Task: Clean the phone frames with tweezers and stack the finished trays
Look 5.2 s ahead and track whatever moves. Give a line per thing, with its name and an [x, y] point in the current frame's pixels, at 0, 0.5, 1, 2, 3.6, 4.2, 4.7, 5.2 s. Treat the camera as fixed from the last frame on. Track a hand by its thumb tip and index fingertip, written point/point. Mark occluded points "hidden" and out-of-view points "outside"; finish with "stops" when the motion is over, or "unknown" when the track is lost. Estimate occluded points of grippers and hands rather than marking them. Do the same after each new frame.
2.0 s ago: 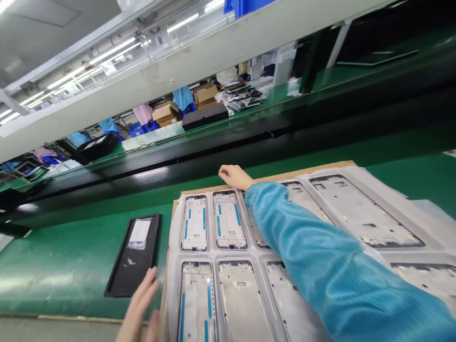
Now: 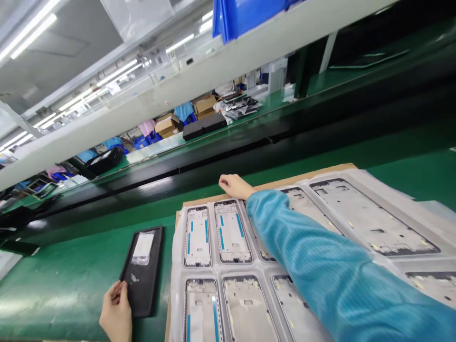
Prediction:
metal tweezers: hidden hidden [215, 171] [170, 252] [187, 212] hidden [219, 196] [185, 205]
phone frame with blue strips: [202, 314] hidden hidden hidden hidden hidden [170, 212] [201, 226]
right hand: [215, 186]/[217, 183] [214, 182]/[217, 180] [209, 173]/[211, 172] [134, 277]/[152, 260] unknown

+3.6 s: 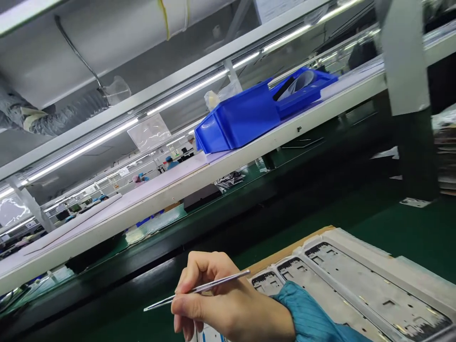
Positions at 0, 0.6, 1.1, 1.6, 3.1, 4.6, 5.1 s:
metal tweezers: [199, 289] [229, 262] [216, 274] [196, 289] [179, 322] [203, 289] [218, 243]
phone frame with blue strips: hidden hidden [170, 313] [209, 334] outside hidden hidden
right hand: [163, 335]/[184, 297] [192, 290]/[208, 265] [188, 280]/[208, 279] [179, 299]/[193, 298] [170, 323]/outside [184, 292]/[182, 292] [203, 240]/[210, 245]

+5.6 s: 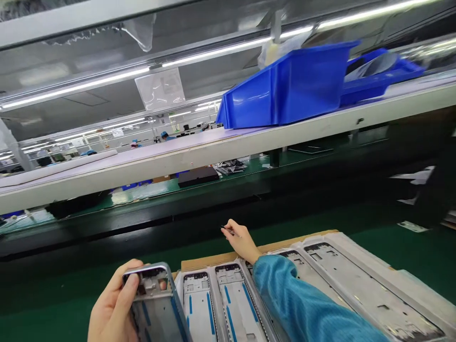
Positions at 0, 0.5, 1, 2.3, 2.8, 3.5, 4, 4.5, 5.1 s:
metal tweezers: [228, 230] [230, 235] [215, 304] [180, 291] [177, 289] [226, 286] [208, 315] [178, 289] [178, 290]
phone frame with blue strips: hidden [178, 323] [187, 334] [191, 338] [190, 338] [187, 333] [189, 336] stops
right hand: [220, 227]/[222, 229] [199, 234]/[211, 236] [180, 297]/[191, 316] [184, 306]/[203, 329] [187, 302]/[196, 323] [200, 291]/[212, 314] [191, 300]/[193, 318] [188, 306]/[197, 324] [186, 303]/[201, 328]

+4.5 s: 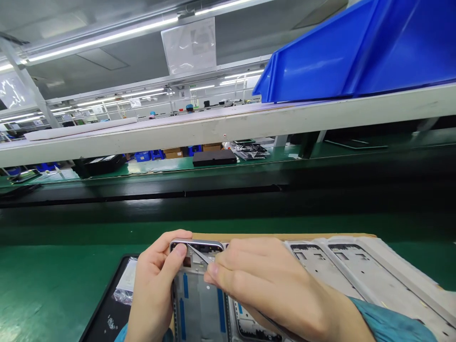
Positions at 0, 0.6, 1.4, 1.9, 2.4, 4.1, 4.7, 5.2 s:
metal tweezers: [207, 262] [206, 262] [244, 212] [239, 211] hidden [238, 211] stops
phone frame with blue strips: [199, 297] [198, 299] [194, 307] outside outside outside stops
left hand: [187, 241]/[187, 237] [187, 242]/[187, 238] [178, 261]/[172, 261] [191, 333]/[187, 339] outside unknown
right hand: [223, 282]/[223, 297] [219, 279]/[228, 302] [233, 207]/[234, 208] [232, 210]/[233, 208] unknown

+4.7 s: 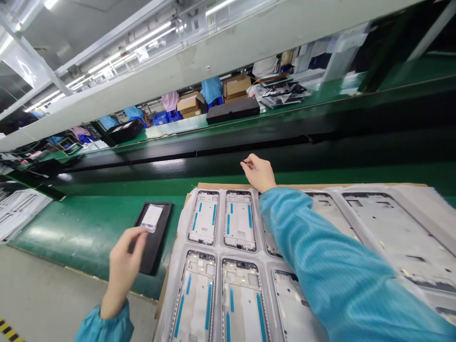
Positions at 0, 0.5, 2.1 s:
metal tweezers: [247, 164] [246, 165] [200, 208]
left hand: [146, 238]/[151, 235] [142, 242]/[139, 247] [145, 204]/[155, 205]
right hand: [239, 163]/[243, 163] [239, 163]/[242, 163] [171, 218]/[177, 213]

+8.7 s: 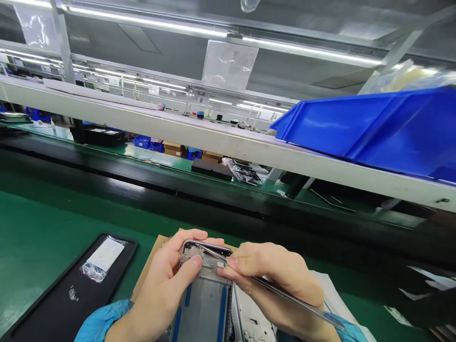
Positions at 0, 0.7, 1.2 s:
metal tweezers: [265, 283] [266, 292] [351, 287]
phone frame with blue strips: [202, 302] [200, 302] [190, 294]
left hand: [204, 249]/[208, 236] [199, 241]/[209, 241] [195, 230]/[197, 233]
right hand: [222, 271]/[229, 277] [223, 278]/[226, 284] [305, 261]/[325, 263]

